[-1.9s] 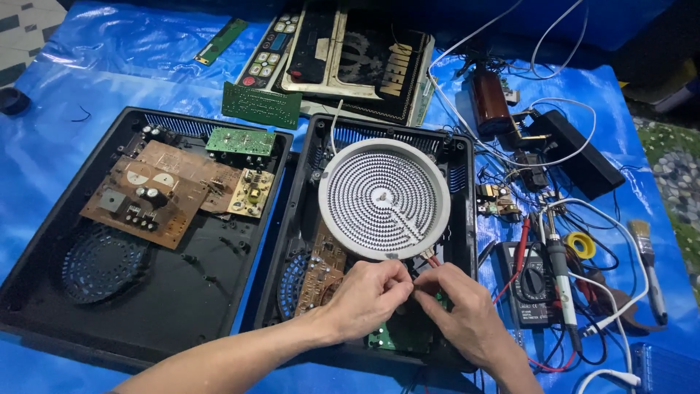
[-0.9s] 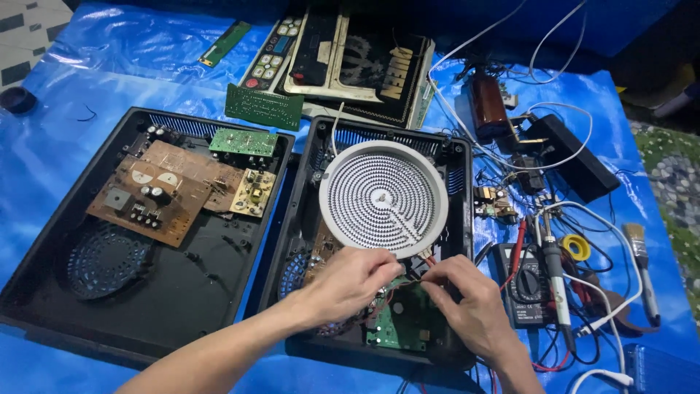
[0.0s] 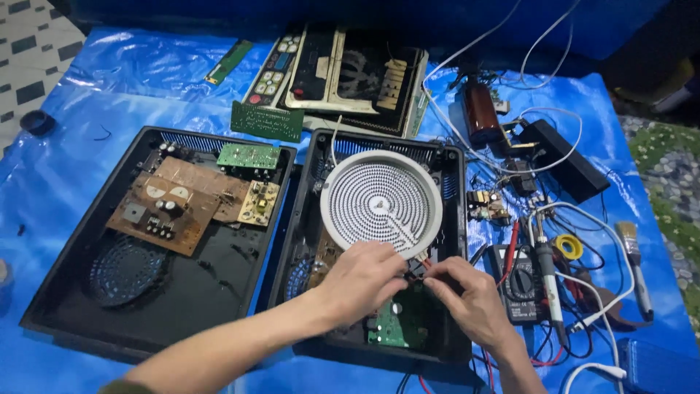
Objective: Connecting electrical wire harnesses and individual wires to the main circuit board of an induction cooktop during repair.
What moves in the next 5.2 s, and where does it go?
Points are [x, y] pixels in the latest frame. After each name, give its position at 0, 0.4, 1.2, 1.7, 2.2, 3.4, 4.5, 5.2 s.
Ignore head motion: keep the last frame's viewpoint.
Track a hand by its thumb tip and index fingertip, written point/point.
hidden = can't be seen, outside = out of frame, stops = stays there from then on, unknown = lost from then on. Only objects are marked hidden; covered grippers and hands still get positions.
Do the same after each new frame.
thin red wire: hidden hidden [338, 283] [339, 282] [338, 283] [337, 283] hidden [355, 329]
left hand: [404, 286]/[395, 272] [419, 273]/[410, 274] [415, 277]/[405, 279] [413, 286]/[405, 287] [414, 290]/[403, 289] [410, 279]/[402, 276] [414, 284]/[405, 283] [361, 299]/[360, 291]
right hand: [427, 282]/[425, 277] [425, 282]/[421, 274] [445, 297]/[451, 267] [446, 310]/[449, 275] [445, 314]/[448, 283] [443, 301]/[447, 274] [424, 295]/[421, 288] [385, 317]/[380, 312]

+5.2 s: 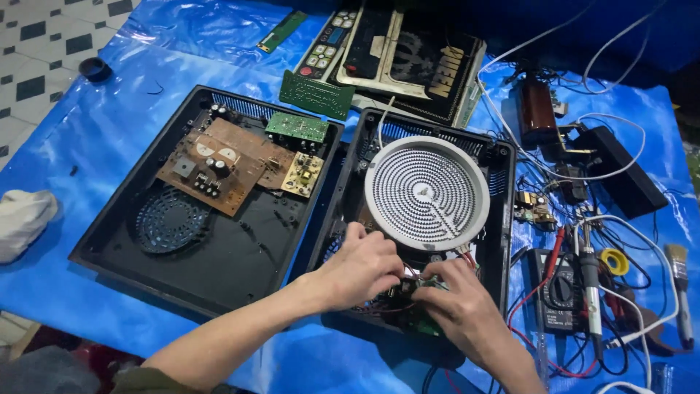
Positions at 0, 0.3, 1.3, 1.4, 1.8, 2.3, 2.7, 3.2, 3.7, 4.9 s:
thin red wire: [388, 311] [393, 306] [411, 270] [411, 269] [399, 339] [394, 359] [396, 359] [398, 324] [394, 238] [403, 282]
left hand: [397, 282]/[396, 274] [406, 301]/[401, 294] [414, 299]/[407, 296] [414, 300]/[406, 295] [394, 263]/[381, 258] [409, 301]/[418, 271] [395, 276]/[406, 268] [370, 238]/[382, 239] [314, 185]/[321, 185] [333, 196]/[340, 197]
right hand: [421, 303]/[417, 297] [428, 299]/[421, 293] [414, 303]/[416, 297] [414, 302]/[415, 296] [444, 283]/[436, 273] [419, 294]/[418, 288] [473, 287]/[459, 269] [443, 296]/[433, 284] [457, 286]/[450, 277] [480, 282]/[471, 272]

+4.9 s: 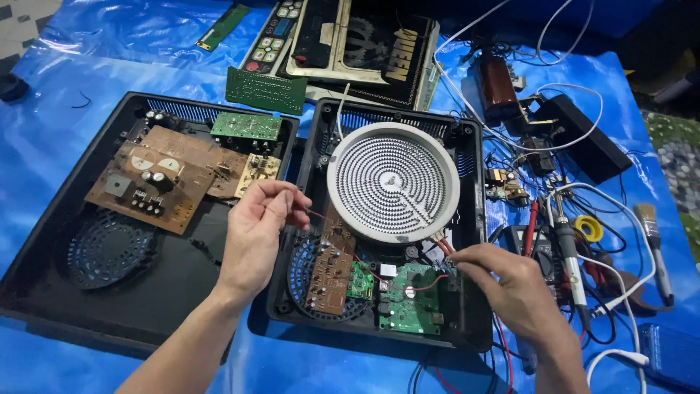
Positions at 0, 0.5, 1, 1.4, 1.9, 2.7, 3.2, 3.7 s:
thin red wire: [378, 279] [384, 280] [383, 288] [385, 301] [391, 293] [393, 296] stops
left hand: [287, 194]/[296, 194] [301, 203]/[312, 204] [306, 206]/[315, 207] [312, 212]/[321, 210] [326, 227]/[334, 224] [335, 236]/[340, 232] [340, 240]/[344, 236] [340, 238]/[346, 237]
right hand: [460, 267]/[450, 258] [471, 267]/[457, 258] [465, 275]/[456, 268] [458, 292]/[457, 293] [466, 275]/[469, 277] [454, 291]/[462, 252] [453, 293]/[460, 251] [456, 293]/[462, 257]

